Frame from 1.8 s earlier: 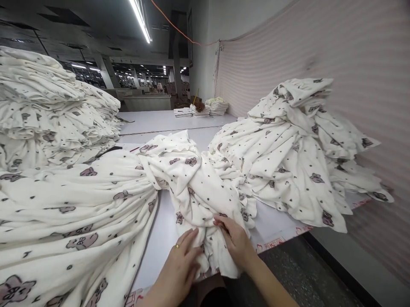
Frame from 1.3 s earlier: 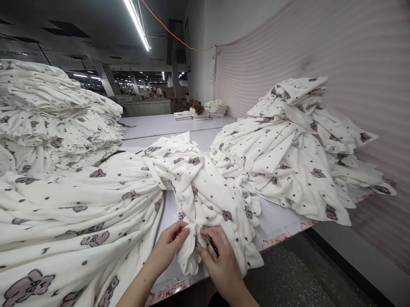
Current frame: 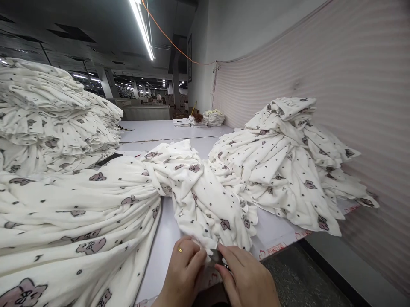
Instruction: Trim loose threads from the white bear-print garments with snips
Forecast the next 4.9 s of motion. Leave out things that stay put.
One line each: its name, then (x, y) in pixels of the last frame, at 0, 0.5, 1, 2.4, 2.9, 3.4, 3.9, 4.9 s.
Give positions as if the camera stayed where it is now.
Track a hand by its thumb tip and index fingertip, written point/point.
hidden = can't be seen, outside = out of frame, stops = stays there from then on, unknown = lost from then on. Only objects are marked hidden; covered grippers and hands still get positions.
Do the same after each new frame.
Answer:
black thread snips: (223, 263) (230, 255) (226, 250) (212, 241) (220, 224) (229, 214) (222, 222) (225, 245)
left hand: (200, 256)/(209, 255) (196, 251)/(204, 252) (199, 246)/(203, 248) (203, 238)/(204, 242) (176, 225)/(178, 221) (186, 220)/(189, 228) (191, 219)/(187, 226) (192, 246)/(198, 241)
right hand: (222, 265)/(215, 247) (223, 254)/(217, 246) (217, 249)/(214, 243) (203, 240)/(199, 243) (215, 222)/(212, 225) (225, 212)/(222, 214) (212, 218)/(208, 218) (212, 246)/(210, 236)

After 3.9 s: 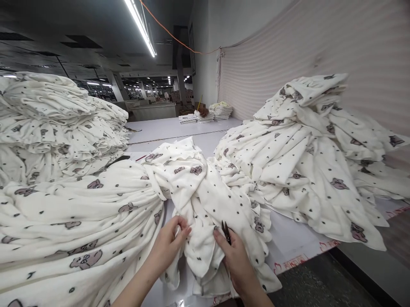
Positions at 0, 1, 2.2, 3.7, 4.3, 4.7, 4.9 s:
black thread snips: (226, 233) (227, 267) (223, 260) (217, 276) (240, 263) (239, 255) (226, 253)
left hand: (189, 230)/(186, 237) (190, 262)/(198, 258) (200, 252)/(204, 249) (138, 216)/(134, 212) (203, 243)/(201, 249) (198, 277)/(202, 257) (212, 264)/(218, 238)
right hand: (214, 229)/(210, 228) (211, 269)/(210, 255) (211, 257)/(207, 251) (215, 281)/(212, 280) (224, 261)/(224, 255) (229, 250)/(221, 247) (219, 253)/(209, 250)

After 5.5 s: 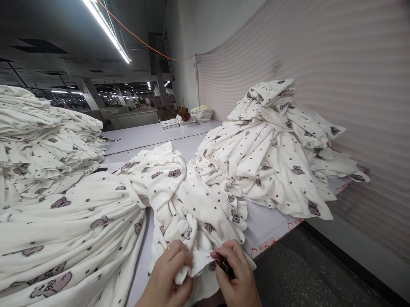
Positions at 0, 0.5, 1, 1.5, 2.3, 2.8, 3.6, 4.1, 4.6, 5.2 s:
black thread snips: (224, 265) (216, 260) (212, 244) (212, 251) (182, 244) (183, 294) (192, 265) outside outside outside
white bear-print garment: (189, 211) (188, 207) (185, 206) (186, 206) (172, 203) (167, 211) (144, 207) (118, 233) (116, 248) (85, 261)
left hand: (190, 270)/(189, 271) (196, 244)/(193, 248) (195, 244)/(194, 248) (195, 243)/(197, 244) (167, 240)/(172, 243) (153, 282)/(156, 287) unknown
right hand: (220, 261)/(211, 258) (207, 252)/(205, 247) (203, 243)/(202, 247) (205, 250)/(200, 245) (171, 242)/(174, 236) (172, 291)/(173, 277) (188, 260)/(191, 253) outside outside outside

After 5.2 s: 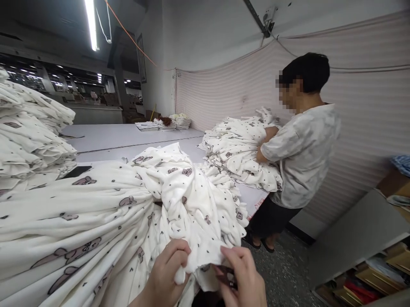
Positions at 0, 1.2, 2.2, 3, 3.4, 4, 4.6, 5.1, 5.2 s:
black thread snips: (227, 275) (204, 254) (208, 254) (200, 247) (206, 238) (212, 250) (226, 245) (251, 224) (248, 222)
white bear-print garment: (186, 209) (179, 204) (179, 203) (182, 201) (184, 199) (188, 200) (196, 200) (200, 194) (203, 196)
left hand: (183, 263)/(184, 273) (181, 255)/(191, 245) (185, 265)/(190, 252) (184, 238)/(183, 240) (188, 242)/(188, 243) (199, 245)/(199, 246) (210, 242)/(208, 240) (196, 214)/(193, 216) (216, 240)/(215, 230)
right hand: (227, 269)/(220, 249) (202, 255)/(197, 246) (203, 256)/(199, 251) (190, 244)/(190, 248) (198, 238)/(196, 235) (206, 249)/(200, 247) (220, 243)/(216, 243) (244, 222)/(238, 227) (243, 218)/(236, 228)

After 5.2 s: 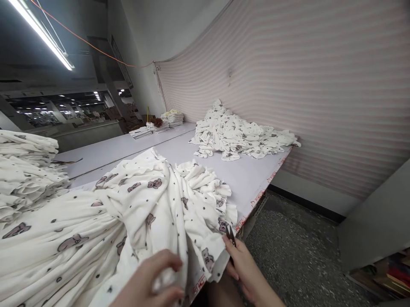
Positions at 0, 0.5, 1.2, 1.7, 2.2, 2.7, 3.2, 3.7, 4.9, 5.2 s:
black thread snips: (231, 236) (228, 269) (216, 268) (221, 266) (207, 252) (214, 254) (227, 246) (242, 219) (224, 255) (214, 264)
white bear-print garment: (167, 215) (171, 218) (171, 220) (172, 219) (170, 216) (170, 217) (158, 213) (158, 209) (162, 218) (162, 219)
left hand: (175, 280)/(177, 262) (188, 267)/(198, 258) (185, 265)/(191, 270) (188, 263)/(192, 267) (193, 245)/(195, 253) (196, 248)/(197, 248) (135, 233)/(130, 233) (151, 260)/(153, 259) (173, 269)/(175, 281) (176, 266)/(177, 280)
right hand: (222, 234)/(217, 246) (223, 256)/(218, 236) (215, 270)/(205, 263) (212, 270)/(205, 255) (199, 253)/(195, 245) (207, 256)/(201, 246) (223, 247)/(219, 231) (232, 218)/(228, 223) (215, 261)/(209, 242) (208, 265)/(199, 262)

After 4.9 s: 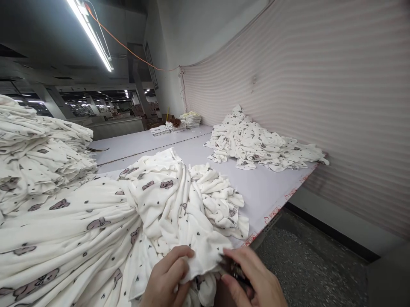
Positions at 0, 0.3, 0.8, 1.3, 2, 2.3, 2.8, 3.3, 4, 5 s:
black thread snips: (234, 269) (223, 276) (208, 251) (208, 250) (208, 252) (211, 253) (216, 249) (223, 256) (236, 229) (216, 242)
white bear-print garment: (176, 217) (176, 219) (174, 213) (173, 213) (172, 211) (173, 211) (174, 211) (158, 213) (173, 213) (172, 208)
left hand: (182, 270)/(183, 283) (185, 269)/(185, 282) (190, 245)/(193, 244) (192, 258)/(191, 248) (197, 245)/(200, 256) (199, 249)/(202, 258) (196, 249)/(199, 250) (143, 266)/(144, 264) (198, 246)/(201, 253) (202, 229)/(202, 232)
right hand: (224, 273)/(220, 252) (217, 276)/(208, 270) (196, 252)/(195, 242) (200, 248)/(196, 247) (200, 251)/(196, 241) (202, 253)/(200, 245) (208, 249)/(203, 245) (226, 257)/(221, 256) (228, 229)/(231, 230) (209, 238)/(206, 231)

